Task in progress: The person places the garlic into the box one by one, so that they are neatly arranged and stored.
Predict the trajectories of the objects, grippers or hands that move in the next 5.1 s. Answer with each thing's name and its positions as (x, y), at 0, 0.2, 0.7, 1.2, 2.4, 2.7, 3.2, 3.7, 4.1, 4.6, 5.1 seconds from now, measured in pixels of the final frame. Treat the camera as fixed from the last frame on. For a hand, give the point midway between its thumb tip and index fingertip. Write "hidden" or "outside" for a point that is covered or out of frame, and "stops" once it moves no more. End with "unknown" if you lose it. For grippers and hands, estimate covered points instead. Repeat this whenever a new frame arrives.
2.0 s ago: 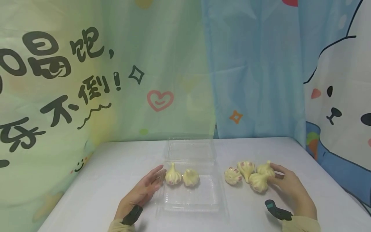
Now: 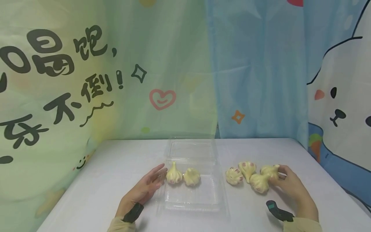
pale garlic bulb: (270, 172) (271, 172) (272, 172) (274, 169) (257, 159) (247, 158) (231, 160) (218, 165) (212, 167) (209, 169) (208, 173)
right hand: (275, 169) (275, 168) (276, 168) (277, 165) (259, 156) (250, 155) (234, 157) (222, 163) (217, 165) (214, 167) (212, 170)

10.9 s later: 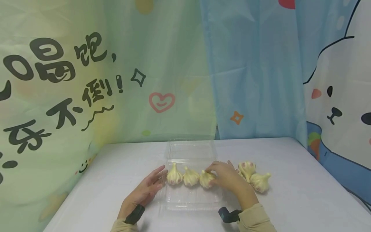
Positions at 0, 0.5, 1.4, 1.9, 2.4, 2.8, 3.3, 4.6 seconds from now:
right hand: (211, 176) (212, 176) (231, 157) (266, 158) (273, 171) (269, 176) (264, 177) (260, 179)

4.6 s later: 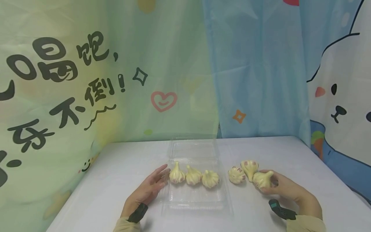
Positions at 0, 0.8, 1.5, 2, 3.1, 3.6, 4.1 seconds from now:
pale garlic bulb: (263, 180) (263, 180) (263, 181) (262, 182) (261, 182) (259, 180) (251, 176)
right hand: (262, 178) (264, 179) (265, 179) (266, 179) (266, 180) (264, 177) (255, 174)

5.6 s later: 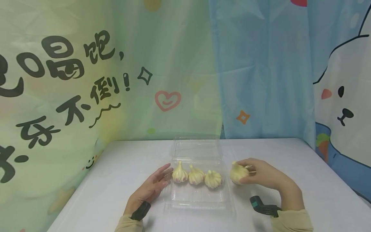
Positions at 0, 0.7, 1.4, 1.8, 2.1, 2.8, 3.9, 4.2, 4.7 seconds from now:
pale garlic bulb: (239, 173) (233, 171) (214, 176) (205, 179) (197, 182) (185, 188) (180, 192) stops
right hand: (240, 170) (233, 168) (217, 172) (208, 175) (199, 179) (189, 184) (187, 188) stops

